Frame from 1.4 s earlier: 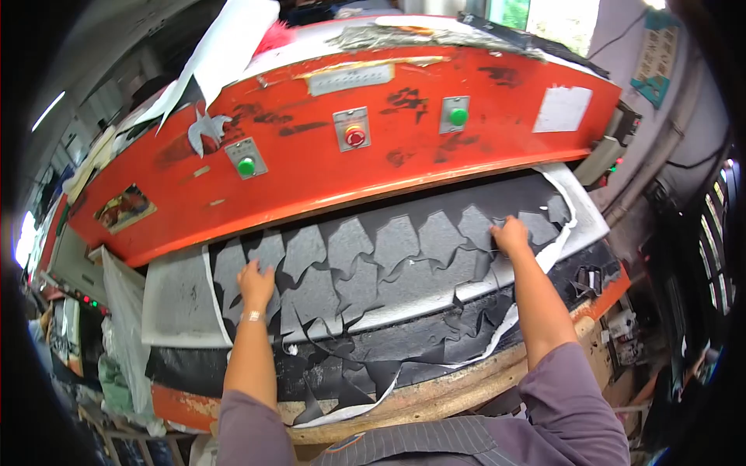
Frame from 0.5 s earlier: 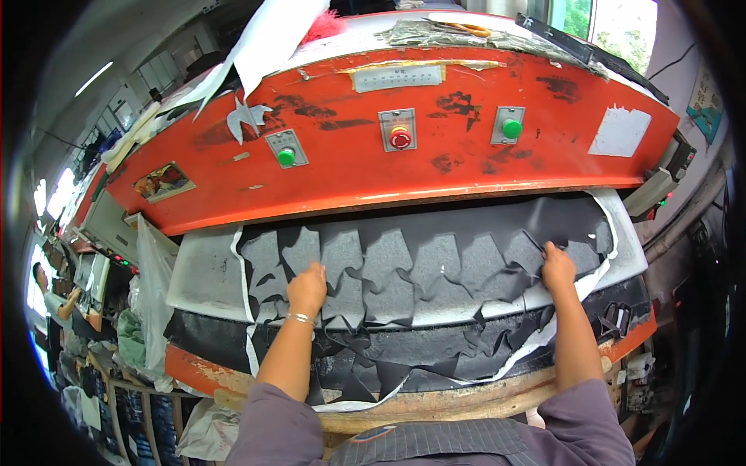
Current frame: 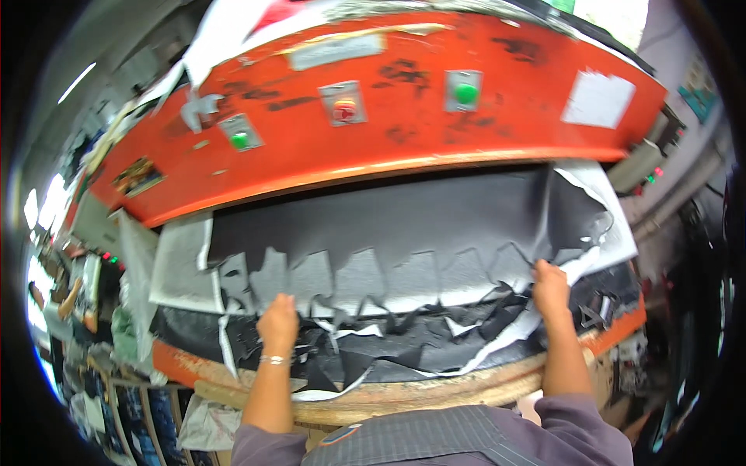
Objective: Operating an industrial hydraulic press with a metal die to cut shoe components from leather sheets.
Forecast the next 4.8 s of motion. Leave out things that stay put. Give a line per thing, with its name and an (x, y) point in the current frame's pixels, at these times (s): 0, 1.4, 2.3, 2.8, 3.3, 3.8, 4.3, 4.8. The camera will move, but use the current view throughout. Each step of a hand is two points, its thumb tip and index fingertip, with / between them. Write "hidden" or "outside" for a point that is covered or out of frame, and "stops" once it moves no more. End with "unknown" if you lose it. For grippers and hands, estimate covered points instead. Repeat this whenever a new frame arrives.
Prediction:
metal cutting die: (597, 309) (597, 309) (601, 309) (611, 250) (484, 222) (487, 220) stops
large black leather sheet: (402, 256) (441, 233) (448, 247) (420, 254) stops
left hand: (291, 297)/(286, 306) (541, 258)/(537, 231) (535, 273)/(529, 247) (560, 371)/(563, 347) (502, 308)/(494, 298) (488, 277)/(476, 258) (486, 278)/(480, 260) (483, 273)/(479, 258)
right hand: (539, 274)/(541, 275) (608, 280)/(606, 276) (608, 300)/(606, 297) (618, 243)/(615, 238) (482, 199)/(473, 202) (500, 235)/(495, 209) (501, 237)/(504, 223) (506, 240)/(507, 222)

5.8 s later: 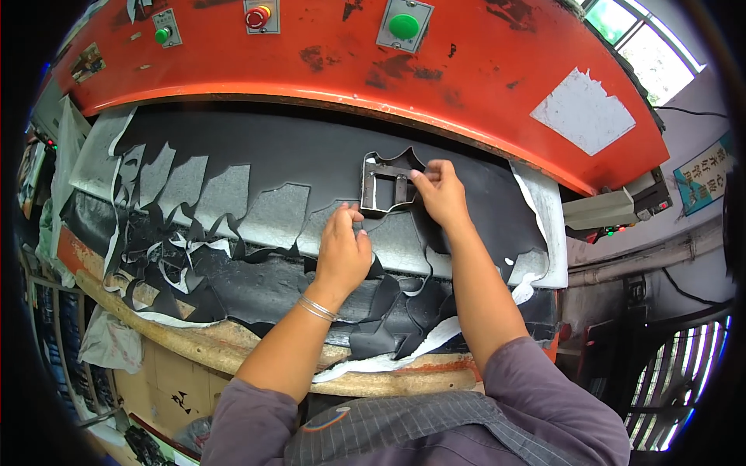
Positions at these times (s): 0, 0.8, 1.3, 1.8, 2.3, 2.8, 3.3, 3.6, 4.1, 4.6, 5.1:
metal cutting die: (390, 182) (395, 185) (380, 182) (380, 182) (380, 182) (382, 185) (413, 292) (437, 229) (436, 220) stops
sliding press table with white cutting board: (303, 250) (303, 250) (303, 250) (303, 250) (318, 247) (321, 265) stops
cut leather piece: hidden hidden hidden hidden hidden hidden (387, 200) (387, 200) (388, 192) (348, 270) (353, 324)
left hand: (362, 235)/(358, 219) (369, 250)/(365, 225) (184, 116)/(188, 119) (206, 212)/(204, 221) (298, 349)/(292, 344) (327, 221)/(328, 208) (408, 316)/(403, 277) (381, 201)/(365, 178) (386, 196)/(362, 170) (339, 257)/(331, 245) (393, 245)/(393, 201)
right hand: (412, 181)/(423, 175) (400, 217)/(418, 189) (397, 163)/(421, 142) (343, 283)/(370, 263) (343, 372)/(355, 344) (346, 210)/(369, 183) (417, 325)/(419, 284) (423, 265)/(422, 234) (431, 265)/(452, 224) (433, 267)/(449, 224) (429, 270)/(463, 210)

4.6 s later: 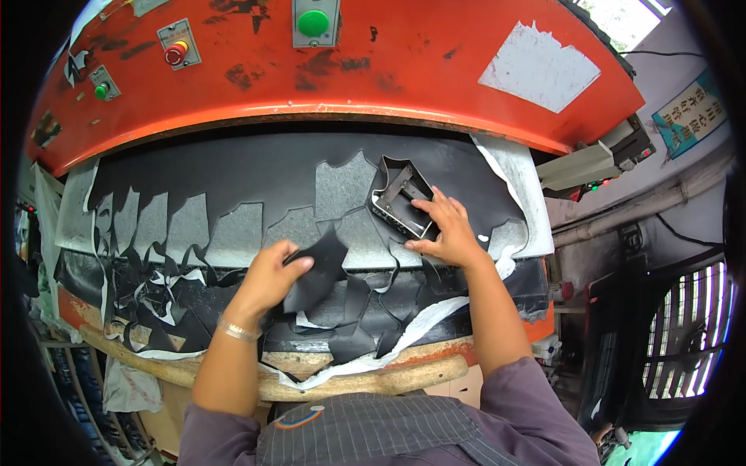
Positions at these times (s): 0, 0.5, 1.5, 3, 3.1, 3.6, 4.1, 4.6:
metal cutting die: (403, 198) (400, 199) hidden (399, 355) (398, 353) (398, 359) (433, 267) (443, 230)
cut leather piece: (315, 270) (298, 310) stops
cut leather piece: hidden hidden hidden hidden hidden (365, 349) (334, 345) (303, 280)
left hand: (309, 257)/(300, 245) (364, 234)/(354, 188) (91, 186)/(83, 166) (398, 340)/(392, 315) (395, 343)/(390, 321) (391, 364)/(382, 333) (306, 351)/(291, 343) (414, 279)/(408, 239)
right hand: (409, 249)/(418, 202) (406, 253)/(431, 185) (279, 143)/(313, 132) (410, 397)/(396, 335) (410, 398)/(396, 336) (414, 405)/(390, 345) (442, 310)/(436, 245) (450, 274)/(470, 213)

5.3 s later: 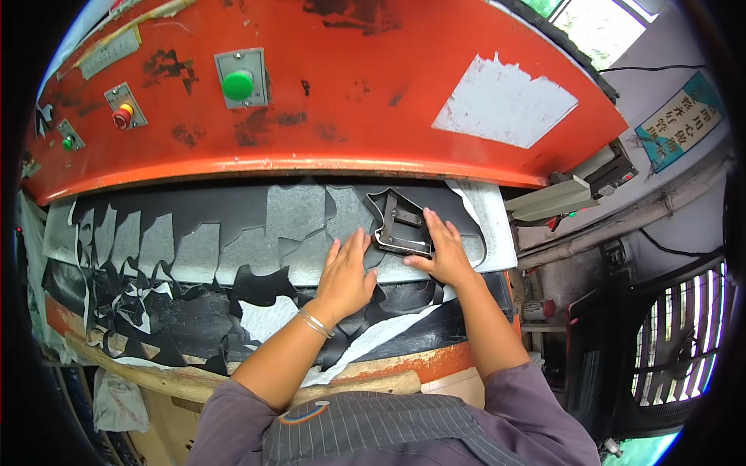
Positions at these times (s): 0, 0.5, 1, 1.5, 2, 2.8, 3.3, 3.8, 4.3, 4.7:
metal cutting die: (401, 223) (397, 199) (397, 199) (397, 199) (382, 207) (415, 230) (415, 238) (403, 248) (418, 205) (421, 207)
sliding press table with white cutting board: (282, 288) (282, 288) (275, 239) (288, 245) (287, 277) stops
cut leather piece: hidden hidden hidden hidden hidden hidden hidden (357, 293) (346, 267) (346, 267)
left hand: (372, 272)/(361, 231) (71, 159)/(57, 164) (260, 334)/(260, 327) (314, 347)/(302, 343) (338, 239)/(324, 208) (363, 274)/(354, 264) (363, 274)/(352, 267) (346, 301)/(339, 297) (393, 262)/(387, 238) (404, 257)/(400, 234)
right hand: (404, 265)/(428, 210) (214, 135)/(249, 90) (322, 364)/(325, 334) (342, 359)/(339, 336) (358, 249)/(367, 208) (416, 274)/(399, 230) (419, 288)/(393, 245) (418, 300)/(388, 251) (427, 240)/(427, 190) (435, 242)/(438, 206)

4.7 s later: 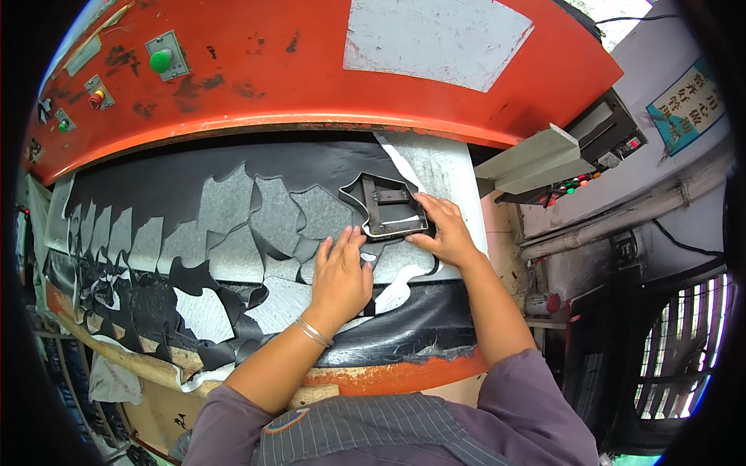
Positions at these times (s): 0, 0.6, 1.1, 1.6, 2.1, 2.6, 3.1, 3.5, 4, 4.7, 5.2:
metal cutting die: (386, 206) (372, 187) (372, 187) (372, 187) (372, 187) (360, 225) (323, 368) (163, 302) (192, 196) (178, 204) (180, 199)
sliding press table with white cutting board: (256, 280) (256, 280) (256, 280) (233, 237) (247, 238) (216, 261) stops
cut leather piece: (277, 305) (277, 305) (277, 305) (277, 305) (301, 281) (252, 297) (217, 308) stops
cut leather piece: hidden hidden hidden hidden hidden hidden (327, 365) (206, 335) stops
left hand: (366, 265)/(361, 238) (277, 228)/(248, 185) unknown
right hand: (410, 242)/(416, 195) (424, 216)/(456, 170) (102, 143)/(116, 115) (300, 361)/(296, 333) (310, 381)/(300, 348) (362, 236)/(379, 201) (335, 359)/(322, 342) (176, 307)/(176, 243) (185, 163)/(221, 153) (205, 240)/(215, 201) (205, 238)/(215, 201)

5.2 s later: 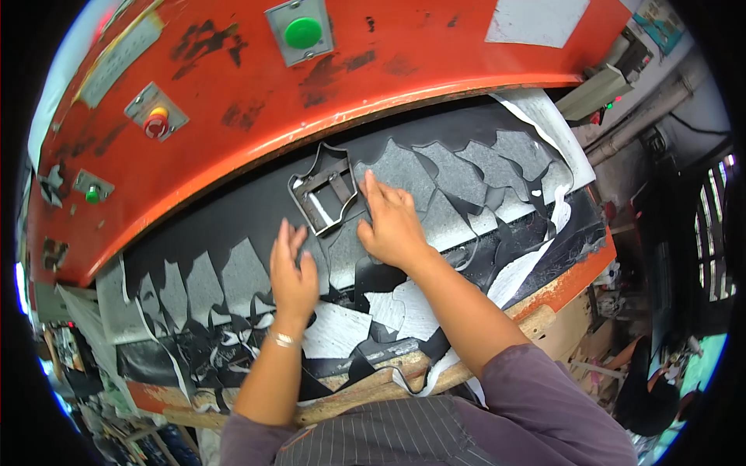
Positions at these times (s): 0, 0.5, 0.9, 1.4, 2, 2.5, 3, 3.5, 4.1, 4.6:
metal cutting die: (324, 189) (315, 194) (319, 195) (336, 214) (336, 214) (336, 214) (388, 262) (343, 348) (294, 249) (307, 239)
sliding press table with white cutting board: (344, 285) (344, 285) (344, 285) (344, 285) (305, 283) (300, 313) (292, 414) stops
cut leather piece: hidden hidden hidden hidden hidden hidden hidden (322, 343) (299, 383) (320, 387)
left hand: (306, 255)/(283, 222) (318, 269)/(284, 235) (328, 267)/(288, 234) (89, 301)/(96, 285) (317, 405)/(315, 401) (328, 415)/(325, 408) (354, 373)/(351, 348) (336, 384)/(338, 373) (288, 394)/(256, 371) (310, 324)/(270, 300)
right hand: (368, 220)/(373, 174) (351, 230)/(341, 193) (358, 228)/(345, 194) (322, 172)/(364, 122) (361, 409)/(357, 388) (359, 411)/(365, 385) (376, 318)/(392, 278) (343, 397)/(336, 374) (274, 318)/(298, 283) (336, 286)/(336, 246)

